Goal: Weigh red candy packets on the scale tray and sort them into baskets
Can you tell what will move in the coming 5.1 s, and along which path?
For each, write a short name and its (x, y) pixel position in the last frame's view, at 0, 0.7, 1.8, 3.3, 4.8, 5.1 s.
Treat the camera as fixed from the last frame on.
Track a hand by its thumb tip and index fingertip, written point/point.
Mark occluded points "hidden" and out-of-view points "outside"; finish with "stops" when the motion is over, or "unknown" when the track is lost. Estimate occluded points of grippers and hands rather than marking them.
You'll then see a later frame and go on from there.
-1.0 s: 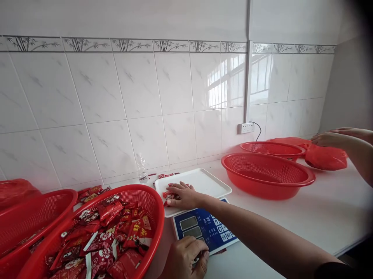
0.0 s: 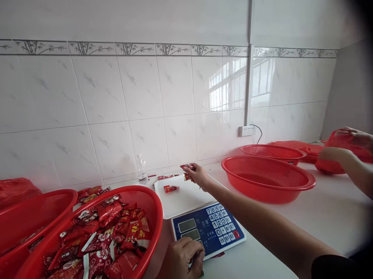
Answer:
bunch of red candy packets: (189, 172) hidden (274, 182) stops
small orange-red candy: (170, 188) (170, 188) (184, 187) hidden hidden hidden
large red snack packet: hidden hidden hidden hidden (146, 193) (170, 187)
left hand: (202, 252)/(205, 257) (201, 252)/(205, 259) (203, 257)/(207, 259) (144, 262)/(155, 239) (152, 199)/(150, 199) (173, 191)/(172, 187)
right hand: (182, 168)/(184, 170) (249, 166)/(253, 164) (178, 189)/(182, 189) (195, 206)/(190, 204) (198, 201)/(192, 202) (197, 200)/(191, 199)

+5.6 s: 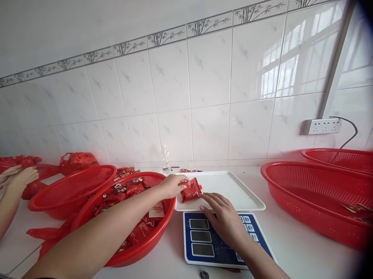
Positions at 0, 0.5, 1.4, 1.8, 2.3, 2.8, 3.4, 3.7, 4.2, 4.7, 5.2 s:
large red snack packet: (191, 190) (197, 201) stops
cream and red packet: (156, 210) (156, 210) (161, 172) (190, 187) (186, 187) stops
dark red floral packet: hidden hidden hidden hidden hidden hidden hidden hidden (144, 206) (158, 196) (187, 191)
small orange candy packet: hidden hidden hidden hidden hidden hidden hidden hidden (155, 186) (166, 173) (193, 172)
left hand: (186, 187)/(191, 184) (167, 182)/(169, 178) (157, 169)/(160, 171) (185, 196)/(192, 192) (153, 207)/(156, 201) (160, 215)/(162, 205) (133, 213)/(133, 207) (138, 220)/(142, 207) (160, 193)/(159, 188) (174, 175)/(172, 176) (199, 178)/(198, 174)
right hand: (202, 205)/(199, 194) (202, 207)/(199, 196) (205, 202)/(201, 196) (206, 201)/(202, 195) (205, 203)/(201, 197) (205, 202)/(201, 199) (205, 203)/(201, 200) (205, 204)/(201, 201) (206, 203)/(203, 200) (207, 201)/(203, 198) (210, 198)/(205, 196)

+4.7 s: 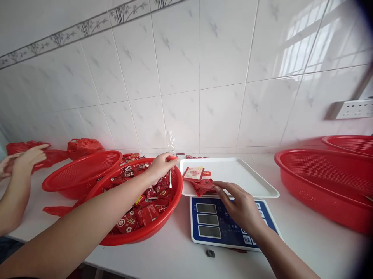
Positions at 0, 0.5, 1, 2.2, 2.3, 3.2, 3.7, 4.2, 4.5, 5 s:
dark red floral packet: (165, 181) (195, 177) (202, 179) (203, 178) (203, 178) (203, 178) (203, 178) (206, 178) (207, 179) (205, 177)
small orange candy packet: (173, 158) (201, 158) (208, 172) (205, 168) (205, 168) (205, 168) (205, 168) (205, 168) (210, 169) (205, 169)
red and yellow candy: hidden hidden hidden hidden hidden (164, 183) (211, 194) (228, 184) (236, 178) (235, 179)
left hand: (181, 160)/(178, 161) (208, 164)/(206, 160) (215, 194)/(206, 167) (150, 204)/(155, 192) (148, 203)/(153, 191) (165, 178)/(168, 174) (213, 189)/(214, 176) (224, 179)/(222, 167) (211, 173)/(214, 167) (213, 178)/(204, 166)
right hand: (217, 188)/(211, 184) (220, 185)/(214, 182) (220, 185)/(213, 181) (219, 186)/(214, 180) (219, 186)/(215, 181) (219, 186)/(214, 181) (210, 202)/(205, 183) (221, 184)/(223, 182) (229, 177)/(234, 180) (228, 177)/(234, 181)

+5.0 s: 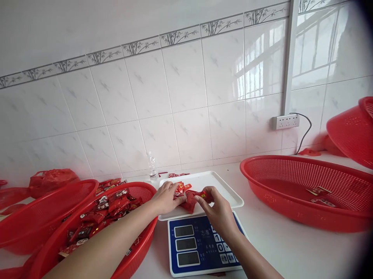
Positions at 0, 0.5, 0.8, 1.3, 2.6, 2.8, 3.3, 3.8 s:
large red snack packet: (190, 201) (190, 201) (190, 201) (190, 201) (190, 201) (190, 201) (189, 192) (185, 176)
left hand: (188, 197)/(181, 184) (196, 195)/(189, 183) (192, 182)/(185, 179) (174, 194)/(171, 195) (183, 212)/(180, 210) (184, 204)/(184, 190) (193, 200)/(190, 190) (182, 180)/(185, 175)

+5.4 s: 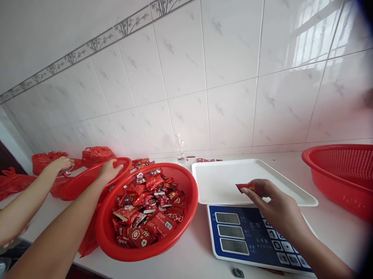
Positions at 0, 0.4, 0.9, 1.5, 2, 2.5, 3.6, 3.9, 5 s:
red and yellow candy: (245, 187) (235, 190) (234, 192) (232, 191) (227, 189) stops
red and white candy packet: hidden hidden hidden (201, 176) (223, 184) stops
small red and gold candy: hidden hidden hidden (195, 164) (231, 181) stops
handful of red candy packets: hidden hidden hidden hidden hidden hidden (181, 164) (211, 169) (215, 181)
left hand: (123, 165)/(119, 163) (176, 202)/(178, 191) (176, 201)/(183, 201) (196, 167)/(201, 165) (193, 172)/(197, 168) unknown
right hand: (243, 188)/(249, 188) (242, 191)/(235, 187) (243, 191)/(235, 186) (244, 191)/(235, 186) (238, 197)/(229, 190) (238, 196)/(232, 181) (242, 191)/(234, 183) stops

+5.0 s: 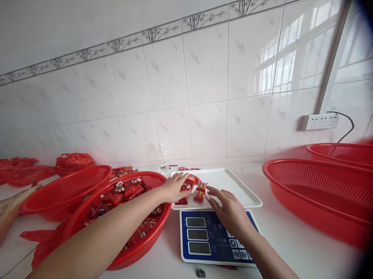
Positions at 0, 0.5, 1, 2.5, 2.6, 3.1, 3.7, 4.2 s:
small red and gold candy: (202, 186) (202, 186) (202, 186) (202, 186) (202, 186) (202, 186) (202, 186) (200, 195)
handful of red candy packets: (186, 188) (184, 190) (184, 190) (183, 183) (183, 183) (204, 156) hidden hidden
left hand: (192, 191)/(189, 173) (154, 215)/(157, 208) (149, 196)/(157, 195) (200, 245)/(207, 246) (201, 245)/(207, 247) (201, 243)/(207, 247) (200, 240)/(206, 247) (198, 240)/(204, 245)
right hand: (207, 194)/(204, 188) (206, 197)/(203, 190) (207, 195)/(203, 189) (178, 190)/(180, 182) (178, 189)/(181, 181) (202, 151)/(204, 152) (310, 167)/(314, 164) (191, 201)/(188, 193)

